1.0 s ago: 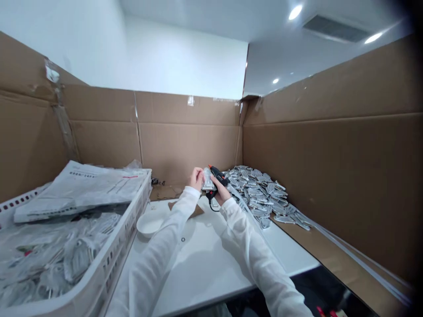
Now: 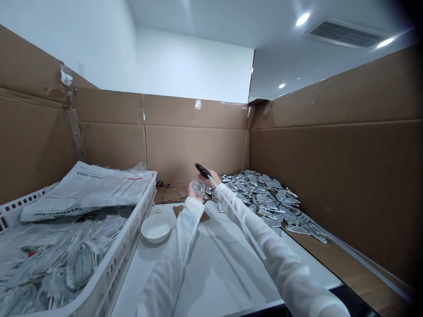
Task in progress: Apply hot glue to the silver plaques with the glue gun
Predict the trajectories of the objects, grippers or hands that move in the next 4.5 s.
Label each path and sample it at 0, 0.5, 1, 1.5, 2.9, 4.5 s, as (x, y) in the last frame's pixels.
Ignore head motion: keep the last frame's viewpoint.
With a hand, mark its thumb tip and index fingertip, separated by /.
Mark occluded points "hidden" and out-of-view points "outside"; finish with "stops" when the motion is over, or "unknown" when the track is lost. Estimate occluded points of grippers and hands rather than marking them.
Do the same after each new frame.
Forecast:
black and orange hot glue gun: (204, 172) (208, 179) (210, 178) (226, 184) (213, 204) (213, 205)
small clear plastic bag: (200, 188) (198, 193) (202, 192) (111, 147) hidden hidden
stack of silver plaques: (198, 189) (197, 197) (202, 210) (128, 166) (200, 215) hidden
right hand: (199, 178)/(201, 177) (203, 185)/(204, 187) (206, 182)/(207, 183) (217, 185)/(217, 185) (205, 207)/(205, 208) (205, 207)/(205, 213)

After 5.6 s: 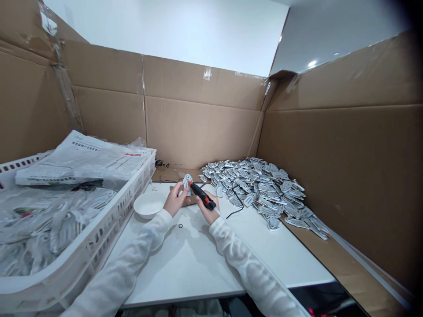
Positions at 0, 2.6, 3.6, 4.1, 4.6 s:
black and orange hot glue gun: (202, 195) (212, 187) (199, 196) stops
stack of silver plaques: (186, 185) (188, 195) stops
right hand: (197, 198)/(202, 204) (206, 188)/(206, 191) (195, 199)/(202, 205) stops

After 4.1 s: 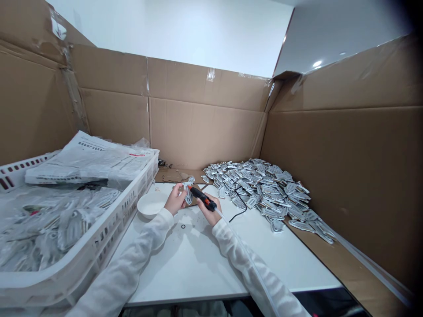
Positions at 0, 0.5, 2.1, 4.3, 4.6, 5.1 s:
black and orange hot glue gun: (203, 197) (203, 197) (207, 189) (281, 180) (206, 187) (206, 193)
stack of silver plaques: (188, 194) (188, 194) (186, 209) (188, 203) (190, 206) (191, 205)
left hand: (189, 189)/(187, 188) (189, 190)/(187, 188) (191, 196)/(191, 193) (193, 188)/(189, 192) (193, 189)/(190, 194) (196, 201)/(197, 204)
right hand: (198, 199)/(204, 206) (198, 199)/(204, 206) (198, 193)/(198, 196) (266, 176)/(265, 176) (197, 190)/(198, 191) (197, 196)/(196, 200)

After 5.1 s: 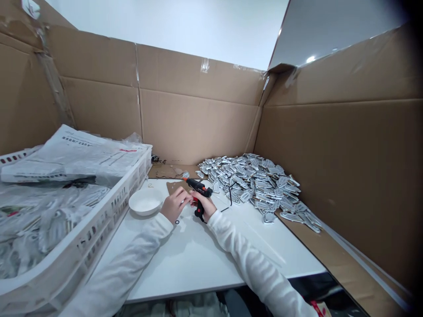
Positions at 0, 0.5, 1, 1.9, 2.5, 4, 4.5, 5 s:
black and orange hot glue gun: (200, 188) (207, 185) (207, 186) (209, 185) (205, 188) (194, 194) stops
stack of silver plaques: (184, 201) (181, 198) (182, 192) (183, 193) (186, 193) (178, 187) stops
left hand: (189, 197)/(190, 200) (186, 198)/(190, 190) (181, 194)/(178, 186) (184, 194)/(183, 183) (186, 195)/(187, 183) (185, 191)/(183, 183) (184, 187)/(181, 183) (184, 187)/(182, 182)
right hand: (191, 191)/(190, 196) (196, 189)/(201, 190) (196, 189)/(200, 190) (198, 190)/(201, 190) (195, 192)/(197, 192) (190, 196)/(196, 200) (188, 199)/(193, 203) (188, 198)/(194, 203)

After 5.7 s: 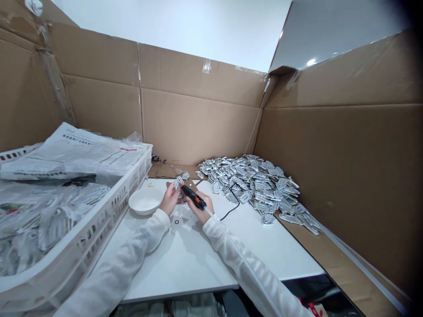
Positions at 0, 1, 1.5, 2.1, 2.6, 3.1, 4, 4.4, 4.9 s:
left hand: (185, 187)/(182, 182) (185, 187)/(182, 182) (184, 186)/(180, 183) (182, 187)/(177, 184) (182, 188)/(176, 182) (179, 186)/(172, 185) stops
right hand: (188, 198)/(192, 203) (188, 198)/(193, 203) (189, 196)/(194, 202) (193, 191)/(195, 197) (193, 191)/(196, 198) (189, 197)/(196, 203) stops

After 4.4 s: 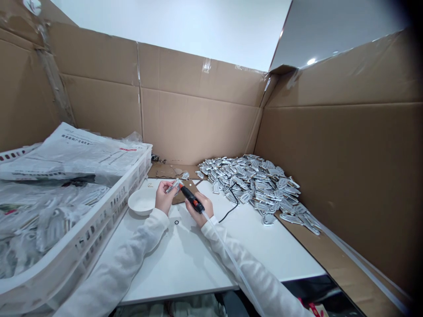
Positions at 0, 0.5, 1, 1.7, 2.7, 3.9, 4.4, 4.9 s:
black and orange hot glue gun: (192, 199) (192, 199) (192, 199) (192, 198) (219, 185) (211, 180) (209, 186) (210, 185)
stack of silver plaques: (173, 186) (173, 186) (172, 186) (173, 185) (184, 194) (178, 186) (183, 184) (187, 187)
left hand: (179, 186)/(171, 186) (179, 186)/(171, 187) (179, 187)/(171, 187) (177, 186)/(172, 184) (187, 196)/(186, 191) (181, 192)/(182, 180) (189, 189)/(187, 181) (189, 190)/(190, 182)
right hand: (186, 200)/(194, 206) (187, 200)/(193, 206) (187, 200)/(193, 206) (187, 199)/(193, 203) (216, 192)/(221, 187) (208, 187)/(211, 183) (202, 191)/(204, 187) (200, 191)/(201, 185)

